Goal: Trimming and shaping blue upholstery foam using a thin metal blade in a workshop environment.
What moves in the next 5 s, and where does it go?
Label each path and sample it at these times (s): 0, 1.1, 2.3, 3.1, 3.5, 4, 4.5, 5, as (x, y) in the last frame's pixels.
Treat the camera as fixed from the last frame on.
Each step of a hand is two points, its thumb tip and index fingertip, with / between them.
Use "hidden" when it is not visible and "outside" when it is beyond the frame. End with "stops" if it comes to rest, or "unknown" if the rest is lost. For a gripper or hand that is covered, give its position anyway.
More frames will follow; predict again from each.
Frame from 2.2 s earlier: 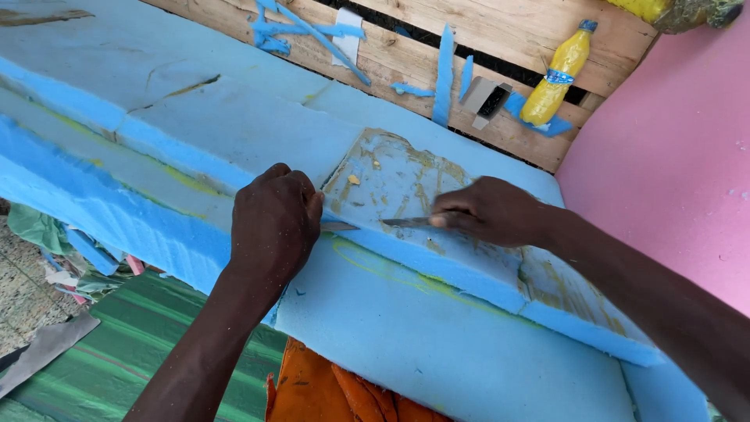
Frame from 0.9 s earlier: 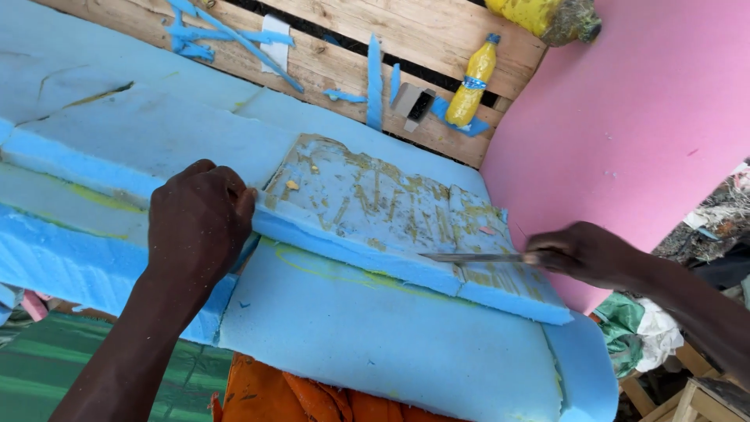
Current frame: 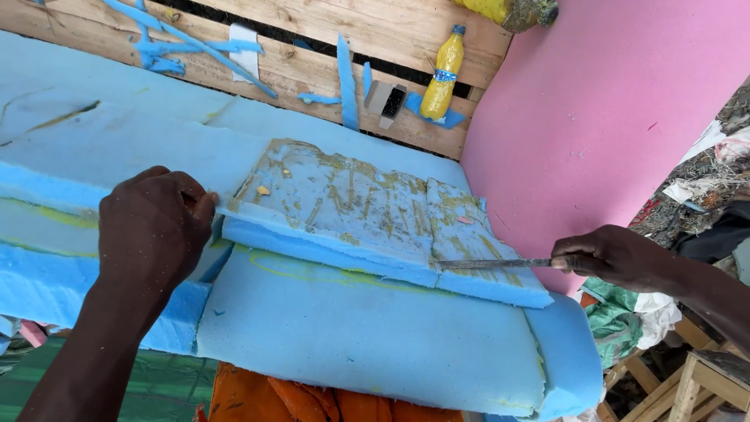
thin metal blade: (492, 264) (406, 170) (285, 259) (241, 93) (223, 114) (261, 75) (245, 69) (348, 86)
thin blue foam strip: (328, 239) (306, 5) (338, 7) stops
left hand: (211, 196)/(203, 203) (172, 216)/(172, 197) (149, 177)/(129, 140) (238, 200)/(235, 208) (234, 223)/(231, 232) (232, 215)/(239, 211) (238, 211)/(242, 210) (263, 218)/(270, 198)
right hand: (564, 258)/(555, 268) (473, 234)/(459, 245) (354, 311)/(345, 338) (260, 146)/(271, 155) (241, 176)/(266, 157) (285, 138)/(292, 131) (280, 131)/(288, 133) (378, 169)/(372, 186)

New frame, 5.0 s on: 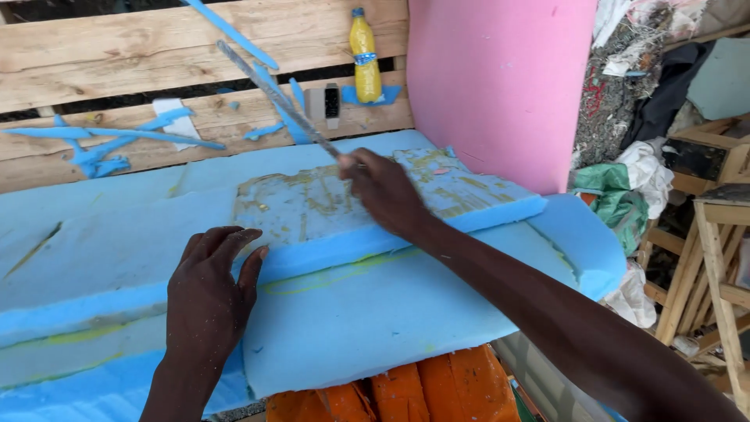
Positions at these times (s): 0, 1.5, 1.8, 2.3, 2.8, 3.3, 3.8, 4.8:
thin metal blade: (279, 101) (545, 237) (538, 291) (507, 275) (485, 255) (454, 290) (426, 291) (588, 148)
short blue foam strip: hidden (478, 228) (479, 234) (474, 225) (472, 222) (459, 219) (467, 194) hidden
left hand: (260, 252)/(258, 232) (514, 198)/(521, 201) (523, 190)/(523, 192) (522, 177)/(524, 183) (532, 168)/(533, 172) (523, 147)/(527, 154) (539, 113)/(547, 120) (509, 223)/(495, 194)
right hand: (341, 161)/(343, 180) (581, 264)/(583, 297) (588, 351)/(575, 370) (537, 320)/(536, 370) (497, 284)/(495, 319) (472, 344)/(469, 381) (457, 354)/(444, 383) (615, 244)/(593, 265)

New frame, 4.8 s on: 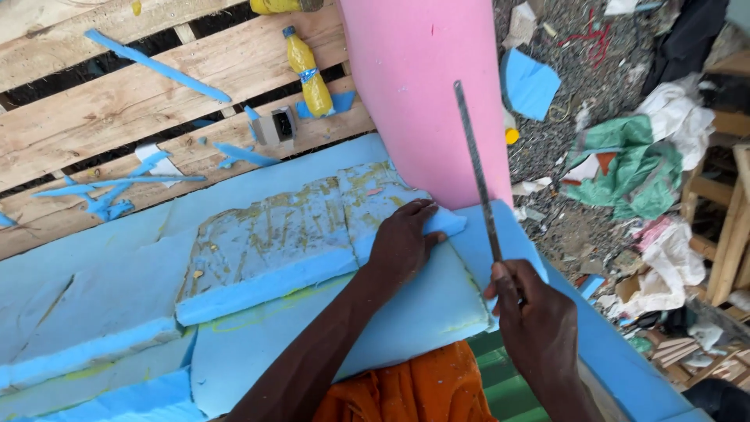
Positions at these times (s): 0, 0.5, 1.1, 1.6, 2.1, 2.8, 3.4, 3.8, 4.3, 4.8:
thin metal blade: (477, 171) (449, 213) (425, 164) (425, 163) (214, 189) (257, 219) (241, 185) (172, 205) (108, 356) outside
left hand: (445, 233)/(434, 203) (457, 229)/(422, 196) (458, 228)/(422, 198) (424, 216)/(389, 196) (254, 253)/(208, 247) (197, 245)/(154, 235) outside outside outside outside
right hand: (499, 271)/(489, 288) (495, 277)/(503, 282) (493, 233)/(489, 242) (470, 200)/(473, 199) (281, 215)/(296, 226) (273, 220)/(291, 217) (273, 193)/(295, 202) (226, 225)/(246, 234) (185, 390)/(190, 389) unknown

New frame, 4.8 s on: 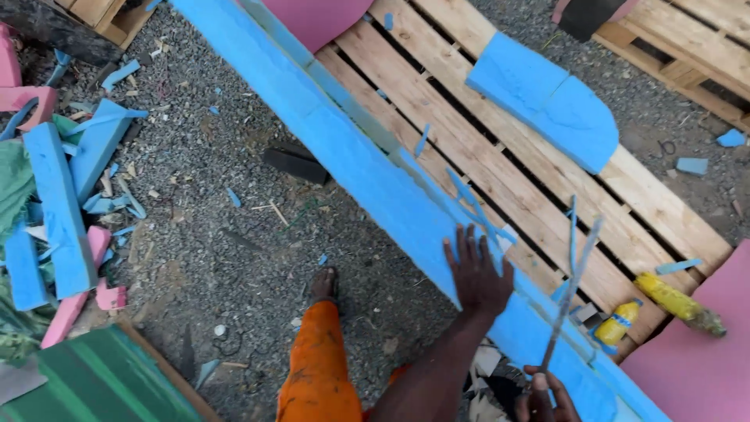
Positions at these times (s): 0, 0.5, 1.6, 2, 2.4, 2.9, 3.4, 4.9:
thin metal blade: (528, 274) (477, 211) (409, 158) (416, 167) (409, 158) (369, 141) (405, 140) (335, 106)
long glue-stained blue foam strip: hidden hidden hidden hidden hidden (394, 158) (393, 152) (391, 121)
left hand: (505, 254)/(484, 234) (404, 202)/(407, 197) (405, 172)/(406, 171) (400, 167)/(396, 165) (401, 163)/(393, 161) (409, 155)/(406, 159) (393, 150)/(395, 149) (405, 120)/(405, 119)

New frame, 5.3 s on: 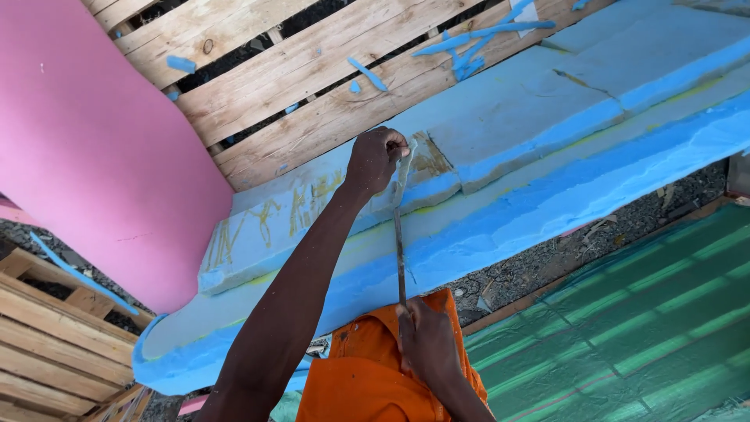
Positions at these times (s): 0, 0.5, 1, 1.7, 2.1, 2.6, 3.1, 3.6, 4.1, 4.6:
thin metal blade: (400, 249) (388, 246) (374, 236) (356, 252) (346, 256) (333, 248) (350, 264) (351, 195) (229, 239) (188, 281)
long glue-stained blue foam strip: (403, 173) (386, 171) (363, 166) (339, 163) (324, 161) (312, 162) (269, 200) (264, 247) stops
left hand: (404, 148)/(405, 149) (389, 139)/(390, 140) (367, 127)/(368, 130) (346, 112)/(347, 115) (333, 103)/(334, 105) (320, 97)/(319, 102) (253, 119)/(253, 122) (214, 284)/(215, 289) (240, 292)/(251, 298) (237, 292)/(249, 298)
right hand: (403, 299)/(401, 320) (391, 298)/(393, 320) (382, 275)/(390, 295) (373, 304)/(382, 325) (365, 305)/(376, 326) (357, 292)/(365, 297) (387, 291)/(395, 308) (407, 224)/(409, 231) (284, 221)/(290, 222) (232, 248)/(238, 250)

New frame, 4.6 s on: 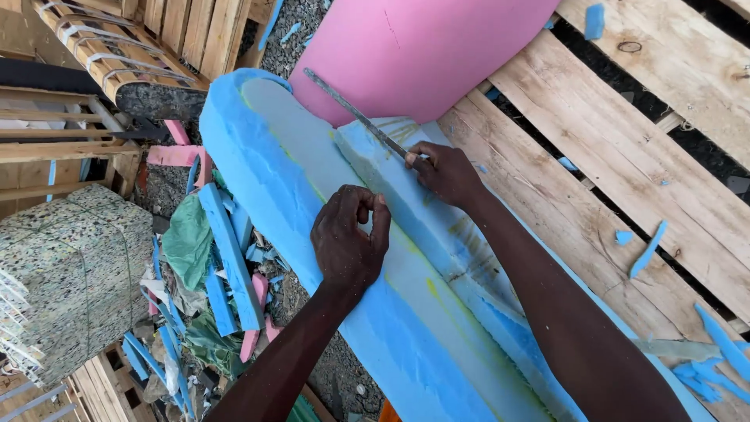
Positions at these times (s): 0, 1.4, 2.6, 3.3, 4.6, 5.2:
thin metal blade: (356, 114) (403, 177) (448, 227) (464, 253) (502, 291) (524, 288)
long glue-stained blue foam strip: (656, 348) (656, 348) (656, 348) (522, 310) (541, 310) (649, 334)
left hand: (379, 196)/(375, 215) (381, 195)/(376, 216) (368, 184)/(396, 178) (393, 166)/(373, 177) (444, 149)/(439, 158) (557, 242)/(552, 238)
right hand: (412, 156)/(408, 163) (433, 192)/(429, 208) (489, 252)/(485, 255) (514, 279)/(507, 284) (572, 330)/(568, 346) (657, 400)/(639, 414)

